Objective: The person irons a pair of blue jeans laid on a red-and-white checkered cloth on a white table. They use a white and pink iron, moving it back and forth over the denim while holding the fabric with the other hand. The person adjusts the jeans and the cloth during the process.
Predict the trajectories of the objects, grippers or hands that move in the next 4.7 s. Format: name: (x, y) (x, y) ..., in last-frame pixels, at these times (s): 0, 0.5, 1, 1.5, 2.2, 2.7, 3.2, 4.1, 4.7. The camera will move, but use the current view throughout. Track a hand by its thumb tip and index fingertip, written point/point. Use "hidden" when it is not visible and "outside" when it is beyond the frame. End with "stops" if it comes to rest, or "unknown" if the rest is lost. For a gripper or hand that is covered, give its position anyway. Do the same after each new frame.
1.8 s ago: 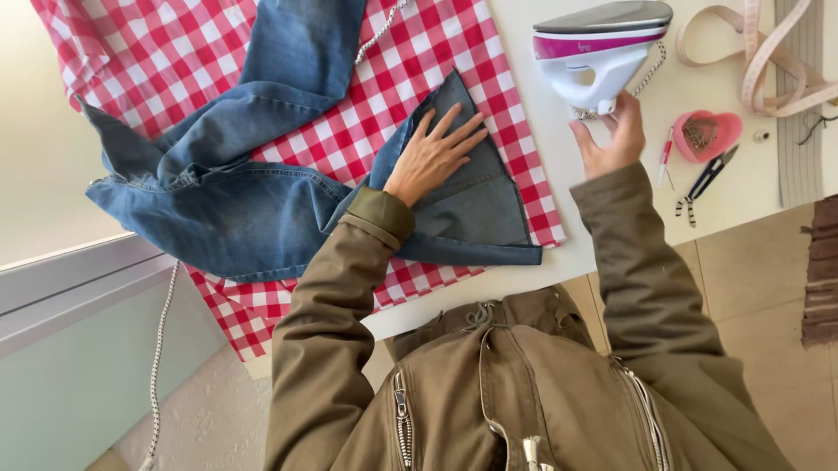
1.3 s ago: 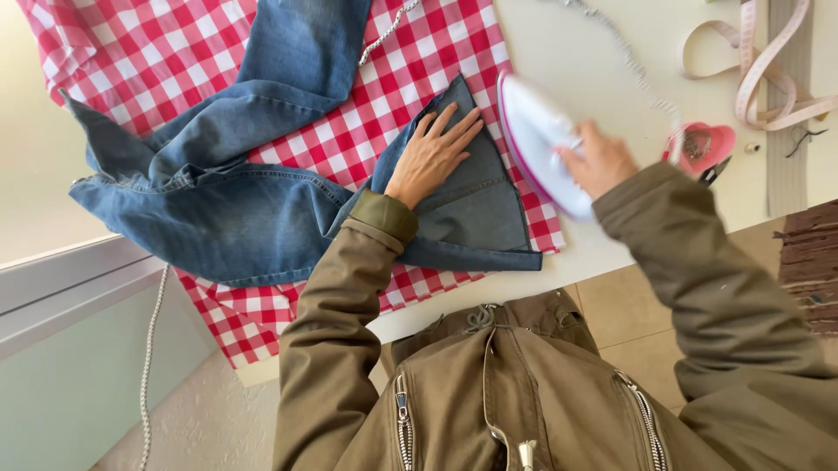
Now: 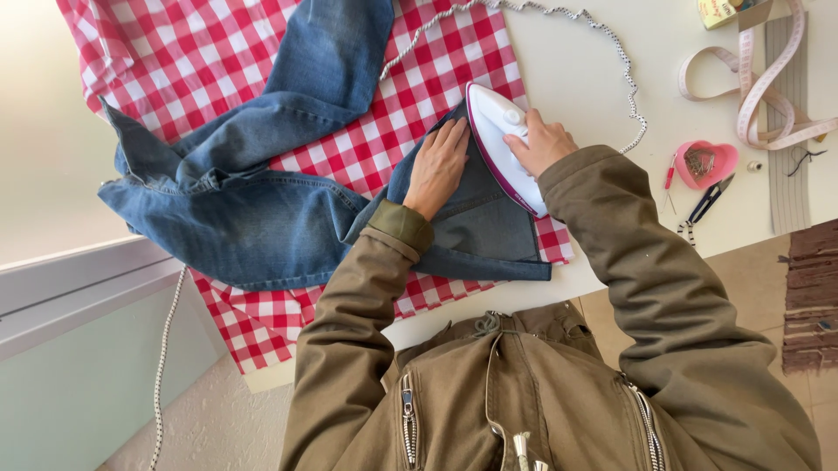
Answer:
white and pink iron: (504, 144) (502, 142) (499, 141) (491, 133) (496, 136) stops
right hand: (506, 135)/(530, 118) (501, 136)/(516, 125) (500, 128)/(517, 114) (494, 124)/(513, 106) (495, 128)/(518, 112) stops

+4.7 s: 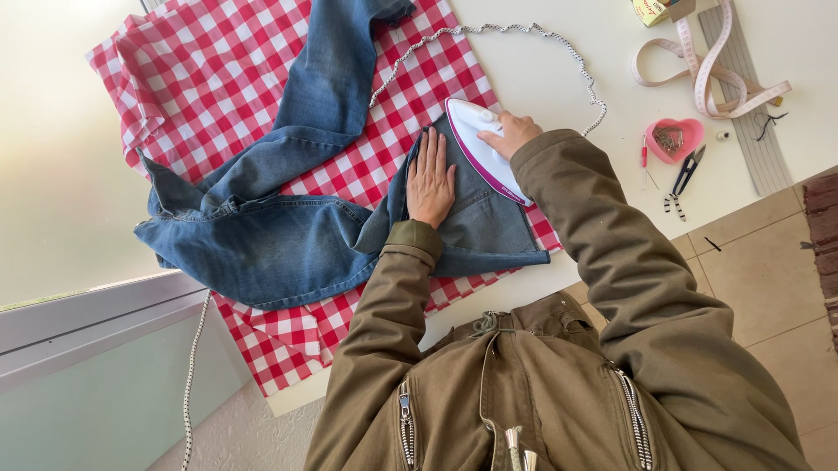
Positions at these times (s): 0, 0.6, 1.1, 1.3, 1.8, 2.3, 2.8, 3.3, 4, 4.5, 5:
white and pink iron: (483, 147) (483, 148) (483, 149) (482, 149) (483, 147) (483, 148) (499, 158) (515, 170) (539, 77) (554, 98) (573, 107)
left hand: (454, 166)/(441, 133) (453, 167)/(440, 134) (453, 168)/(440, 135) (454, 167)/(441, 135) (454, 166)/(441, 134) (453, 166)/(440, 134) (453, 167)/(440, 134) (453, 166)/(441, 134) (449, 170)/(436, 136) (437, 171)/(431, 144) (415, 198)/(392, 179)
right hand: (478, 135)/(498, 122) (478, 137)/(498, 123) (478, 137)/(498, 123) (479, 136)/(500, 124) (480, 136)/(500, 124) (479, 138)/(499, 124) (495, 149)/(514, 135) (515, 164)/(536, 156) (551, 95)/(556, 85) (561, 132)/(572, 108) (495, 253)/(498, 233)

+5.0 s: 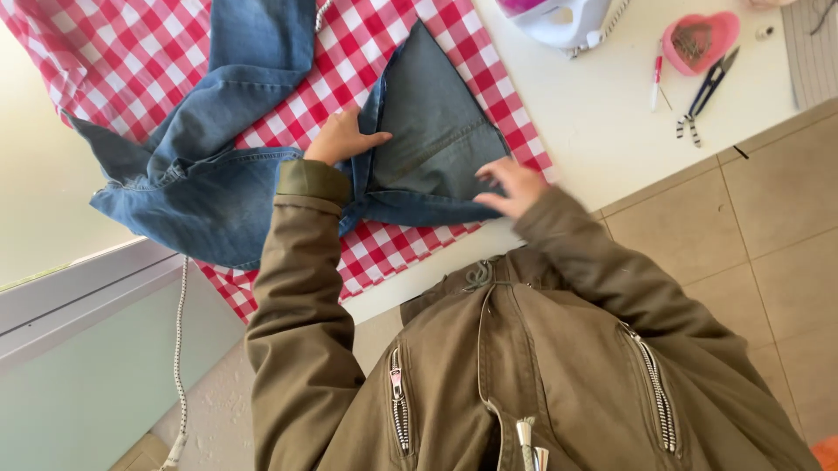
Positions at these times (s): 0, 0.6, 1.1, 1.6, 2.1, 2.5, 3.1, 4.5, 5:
blue jeans: (267, 183) (256, 155) (257, 195) (258, 190) (254, 189) (257, 186) (260, 172) stops
left hand: (385, 137)/(357, 113) (266, 142)/(254, 139) (417, 207)/(420, 198) (442, 153)/(444, 110) (443, 145)/(438, 101) (417, 111)/(429, 70) (411, 110)/(431, 67) (409, 116)/(448, 78) (410, 117)/(449, 82)
right hand: (477, 199)/(481, 175) (433, 199)/(427, 198) (493, 189)/(485, 182) (512, 172)/(501, 168) (459, 116)/(470, 106) (447, 96)/(449, 82) (457, 95)/(439, 80) (477, 113)/(459, 96) (481, 126)/(469, 104)

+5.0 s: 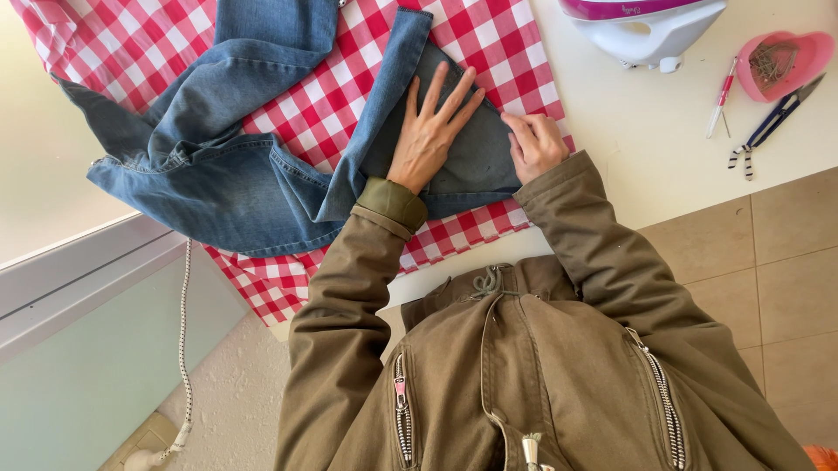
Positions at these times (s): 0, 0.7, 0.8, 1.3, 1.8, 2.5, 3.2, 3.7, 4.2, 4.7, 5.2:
white and pink iron: (642, 24) (642, 24) (642, 24) (642, 24) (594, 94) (550, 151) (524, 135) (515, 124) (527, 137) (566, 166) (603, 52)
left hand: (438, 120)/(485, 87) (464, 132)/(500, 104) (464, 130)/(501, 103) (462, 130)/(499, 110) (460, 131)/(495, 107) (448, 128)/(480, 89) (445, 119)/(463, 77) (442, 118)/(449, 70) (437, 122)/(456, 69) (435, 123)/(478, 84) (466, 151)/(501, 123)
right hand: (514, 136)/(505, 113) (523, 143)/(501, 119) (524, 144)/(503, 121) (619, 71)/(675, 33) (599, 122)/(629, 100) (545, 174)/(568, 155) (525, 157)/(551, 140) (511, 143)/(538, 126) (524, 157)/(549, 139) (569, 168)/(595, 151) (613, 74)/(633, 55)

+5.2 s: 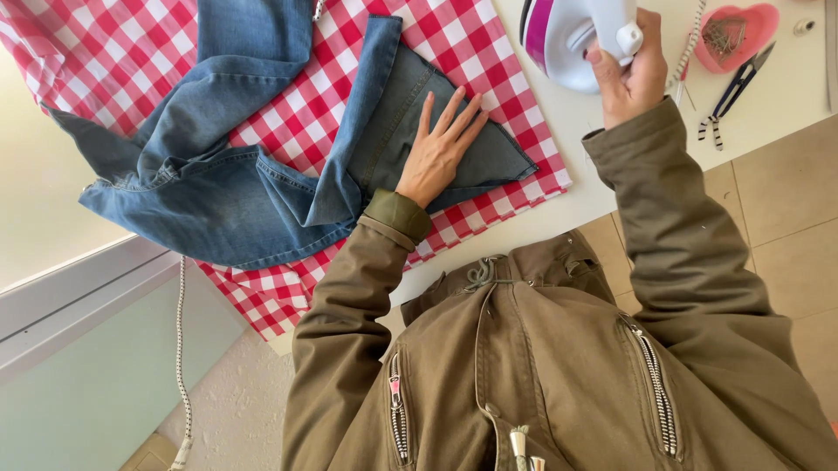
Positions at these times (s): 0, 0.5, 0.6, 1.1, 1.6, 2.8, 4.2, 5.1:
white and pink iron: (579, 33) (595, 46) (595, 50) (592, 46) (592, 46) (596, 43) (575, 184) (563, 170)
left hand: (454, 142)/(485, 112) (505, 136)/(507, 125) (507, 139)/(509, 128) (509, 154)/(520, 142) (501, 160)/(520, 138) (497, 166)/(525, 143) (499, 130)/(516, 112) (485, 131)/(503, 113)
right hand: (589, 53)/(608, 32) (594, 84)/(615, 58) (593, 87)/(620, 54) (527, 162)/(536, 151) (535, 162)/(534, 156) (592, 84)/(615, 51) (571, 205)/(594, 190) (562, 192)/(586, 177)

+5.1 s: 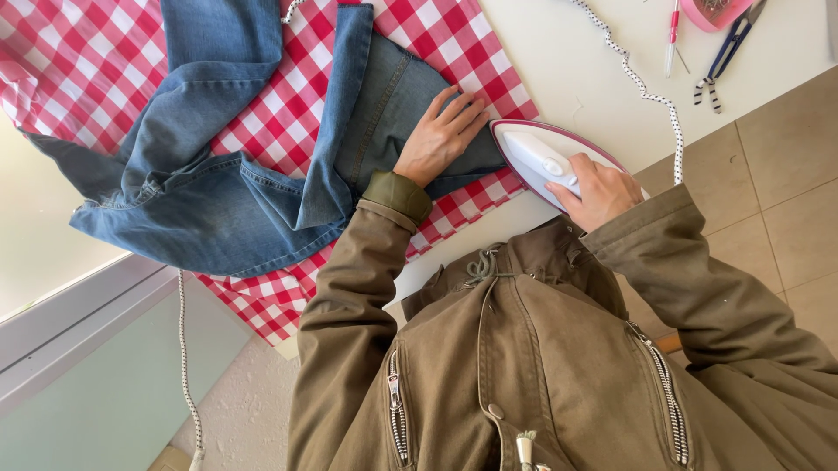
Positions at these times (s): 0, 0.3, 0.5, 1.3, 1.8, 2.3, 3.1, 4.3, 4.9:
white and pink iron: (550, 162) (542, 155) (539, 153) (570, 162) (556, 164) (536, 148) (526, 136) (546, 150) (572, 174)
left hand: (466, 129)/(483, 108) (460, 116)/(475, 98) (463, 113)/(474, 98) (464, 134)/(490, 111) (458, 131)/(483, 103) (452, 120)/(469, 88) (441, 112)/(462, 81) (430, 103)/(450, 67) (429, 104)/(454, 67)
right hand: (548, 187)/(573, 169) (541, 180)/(567, 163) (538, 179)/(566, 161) (567, 189)/(593, 173) (554, 187)/(577, 167) (536, 172)/(563, 153) (527, 161)/(554, 145) (545, 174)/(573, 158) (573, 198)/(598, 180)

